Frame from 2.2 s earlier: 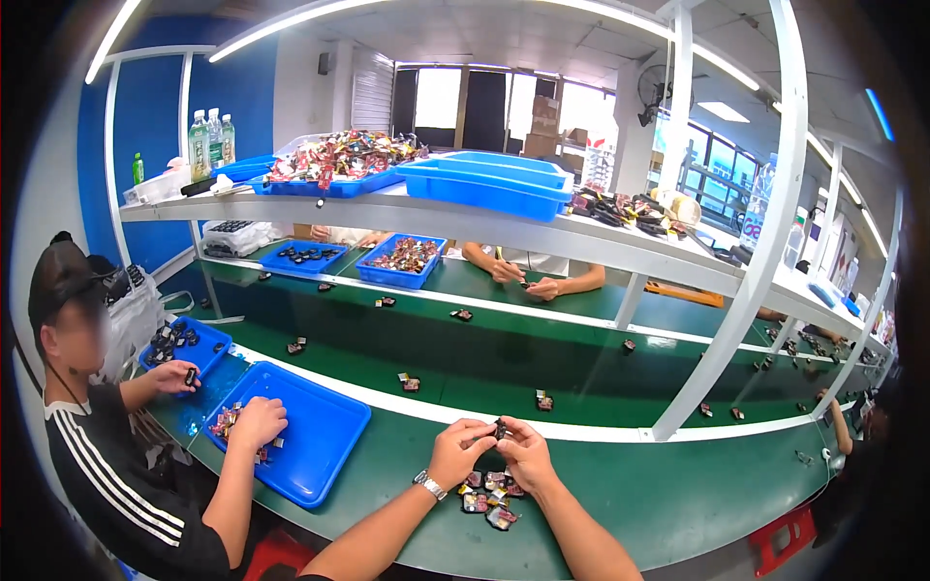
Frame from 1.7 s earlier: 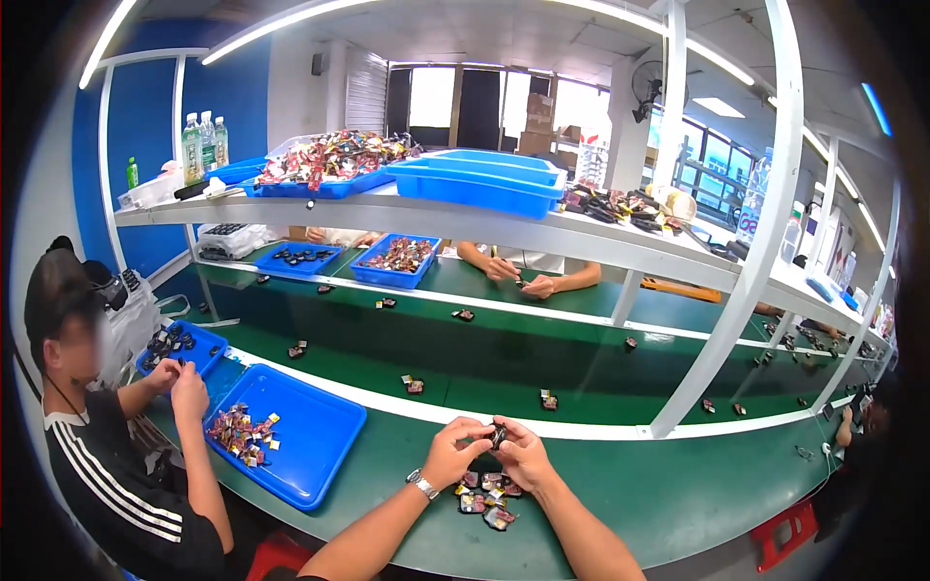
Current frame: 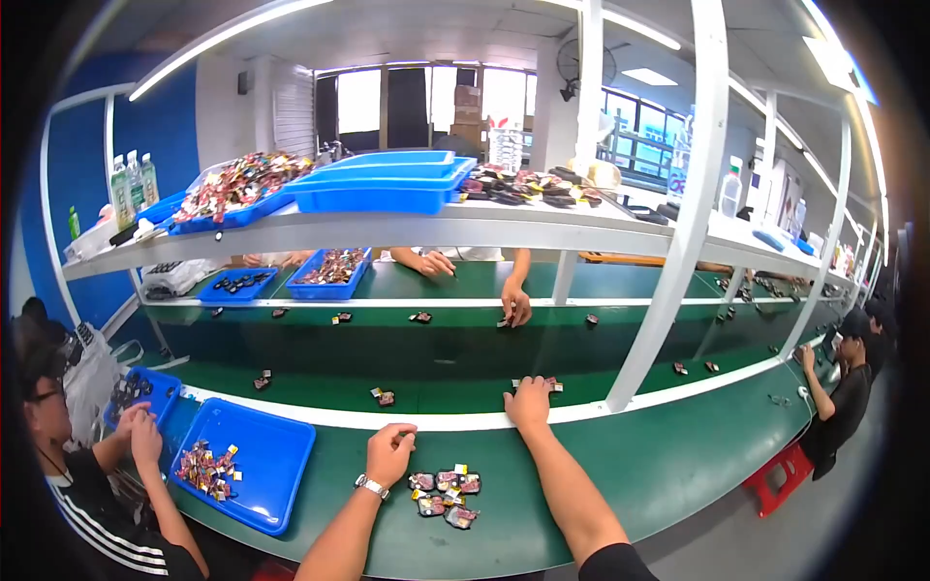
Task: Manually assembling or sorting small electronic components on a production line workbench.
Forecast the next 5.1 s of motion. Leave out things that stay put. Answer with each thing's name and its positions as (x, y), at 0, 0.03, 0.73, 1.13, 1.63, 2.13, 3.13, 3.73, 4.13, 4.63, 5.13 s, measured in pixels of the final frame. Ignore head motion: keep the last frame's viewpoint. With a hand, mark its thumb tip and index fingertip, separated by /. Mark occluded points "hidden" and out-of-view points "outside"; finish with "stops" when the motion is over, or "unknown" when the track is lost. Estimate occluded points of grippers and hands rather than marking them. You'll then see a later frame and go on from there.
small black electronic module: (519, 386) (520, 385) (432, 443) (432, 440) (438, 442) (435, 439) (431, 438) (433, 441) (435, 442) stops
left hand: (411, 438)/(414, 432) (410, 437)/(413, 431) (420, 432)/(430, 419) (422, 441)/(429, 420) (426, 443)/(426, 430) (429, 450)/(432, 431) (427, 446)/(427, 430) (426, 448)/(427, 431) (430, 451)/(432, 433) (428, 449)/(434, 441) (428, 452)/(432, 445)
right hand: (508, 392)/(528, 383) (509, 393)/(529, 383) (430, 455)/(436, 425) (438, 454)/(442, 444) (443, 442)/(450, 434) (442, 447)/(446, 440) (437, 444)/(438, 438) (440, 452)/(436, 442) (442, 450)/(441, 445) stops

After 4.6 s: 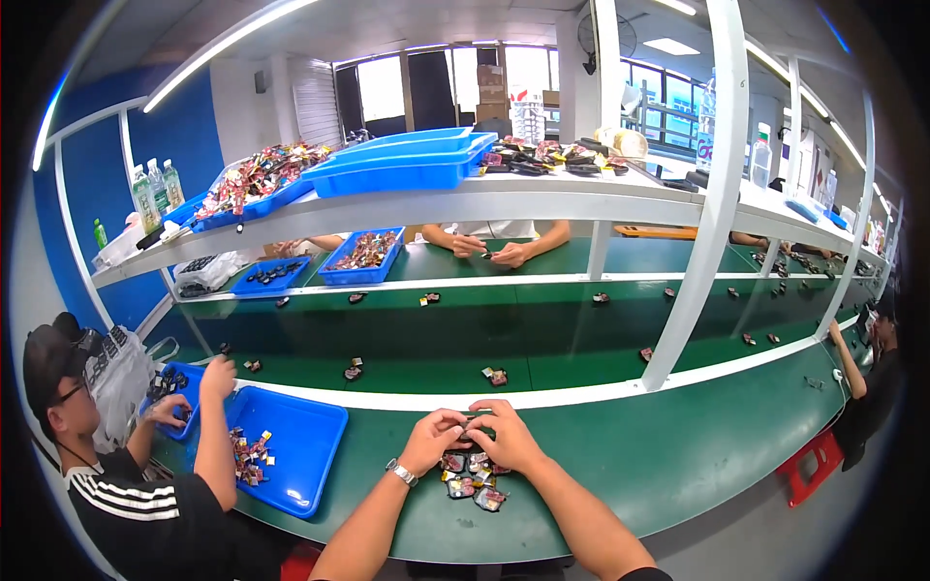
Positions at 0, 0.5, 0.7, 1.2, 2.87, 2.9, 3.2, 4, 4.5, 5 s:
small black electronic module: (466, 427) (466, 428) (467, 425) (473, 420) (469, 425) (467, 425) (465, 423) (462, 419) (468, 420) (518, 381)
left hand: (459, 428)/(464, 420) (459, 432)/(463, 425) (458, 429)/(465, 415) (455, 426)/(460, 415) (456, 424)/(462, 412) (456, 424)/(461, 412) (459, 424)/(464, 413) (457, 424)/(459, 416) (460, 427)/(462, 417) (436, 415)/(440, 409)
right hand: (473, 434)/(472, 430) (470, 436)/(469, 431) (471, 435)/(470, 430) (466, 433)/(464, 426) (470, 426)/(470, 418) (468, 427)/(469, 418) (470, 427)/(473, 418) (468, 425)/(473, 417) (469, 425)/(475, 419) (524, 375)/(530, 374)

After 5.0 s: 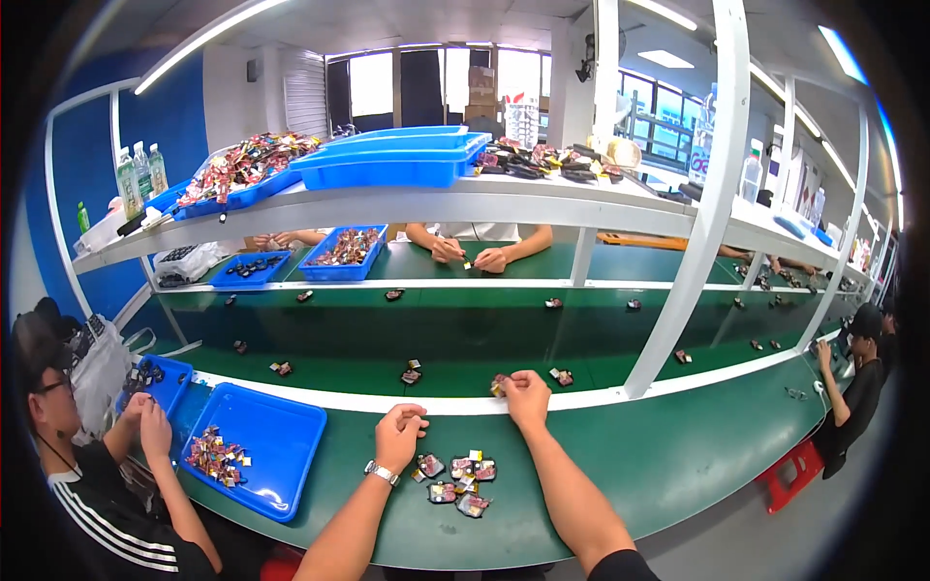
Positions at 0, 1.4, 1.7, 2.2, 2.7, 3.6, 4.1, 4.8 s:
small black electronic module: (501, 385) (622, 364) stops
small black electronic module: (561, 378) (453, 431) (455, 434) (456, 434) (449, 438) (451, 437) (452, 433) (461, 431)
left hand: (416, 418)/(421, 412) (442, 427)/(449, 413) (449, 437)/(456, 416) (446, 440)/(453, 420) (453, 447)/(457, 424) (442, 432)/(449, 423) (437, 428)/(444, 421) (434, 430)/(437, 422)
right hand: (506, 378)/(512, 378) (449, 434)/(459, 420) (457, 434)/(458, 421) (464, 445)/(461, 436) (459, 446)/(457, 440) (456, 445)/(454, 438) (452, 439)/(448, 432) (448, 442)/(444, 431)

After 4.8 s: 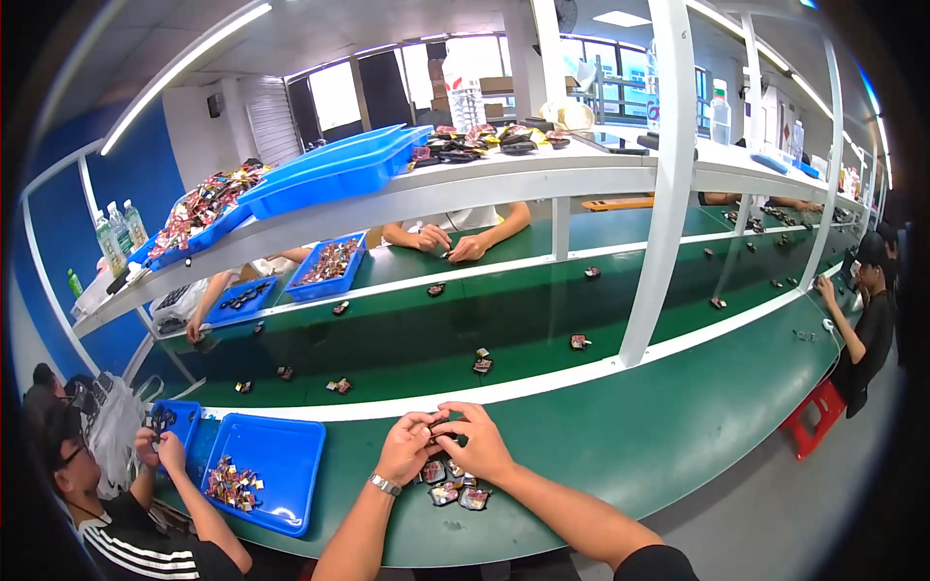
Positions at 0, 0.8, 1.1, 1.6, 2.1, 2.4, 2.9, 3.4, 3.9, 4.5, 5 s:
small black electronic module: (437, 428) (429, 432) (422, 433) (425, 434) (434, 431) (490, 375) (530, 360) stops
small black electronic module: (482, 363) (482, 363) (482, 363) (482, 363) (482, 363) (482, 363) (528, 351) (494, 394) (450, 431) stops
left hand: (426, 429)/(428, 420) (430, 425)/(434, 417) (429, 425)/(435, 416) (433, 425)/(436, 417) (439, 429)/(438, 421) (412, 419)/(413, 410) (422, 422)/(427, 419) (423, 418)/(428, 414) (437, 429)/(447, 420) (442, 437)/(451, 420) (443, 440)/(449, 421)
right hand: (440, 439)/(435, 429) (445, 432)/(443, 425) (445, 433)/(441, 425) (445, 430)/(443, 422) (449, 427)/(448, 419) (531, 362)/(531, 358) (517, 356)/(542, 346) (484, 408)/(492, 385) (453, 448)/(440, 421) (456, 447)/(453, 440) (454, 443)/(454, 436)

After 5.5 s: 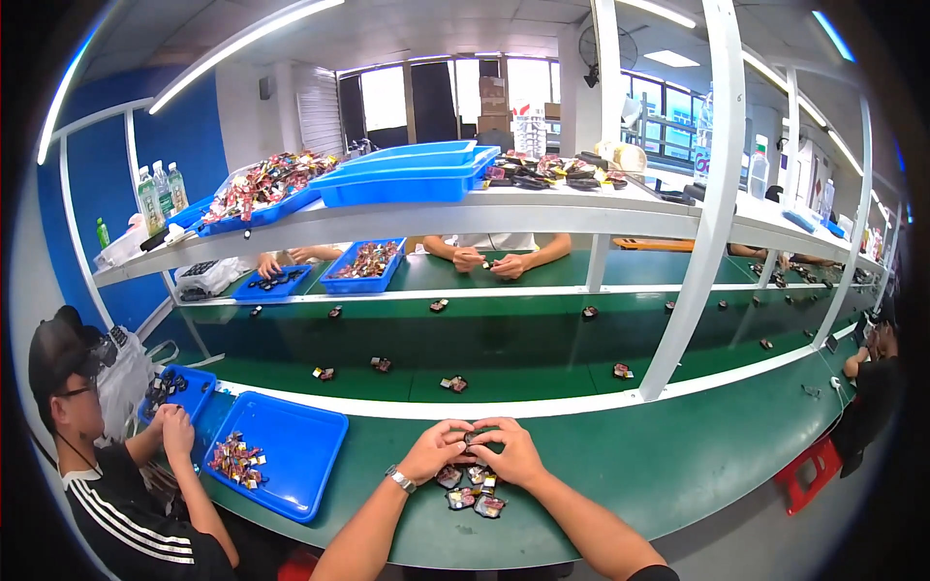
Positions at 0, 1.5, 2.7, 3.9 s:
small black electronic module: (469, 439) (475, 431) (469, 431) (575, 375)
small black electronic module: (453, 383) (453, 383) (453, 383) (512, 382)
left hand: (463, 445)/(470, 429) (461, 438)/(468, 425) (462, 434)/(463, 426) (455, 427)/(458, 424)
right hand: (475, 450)/(474, 444) (474, 444)/(473, 433) (477, 436)/(478, 427) (525, 384)/(539, 367)

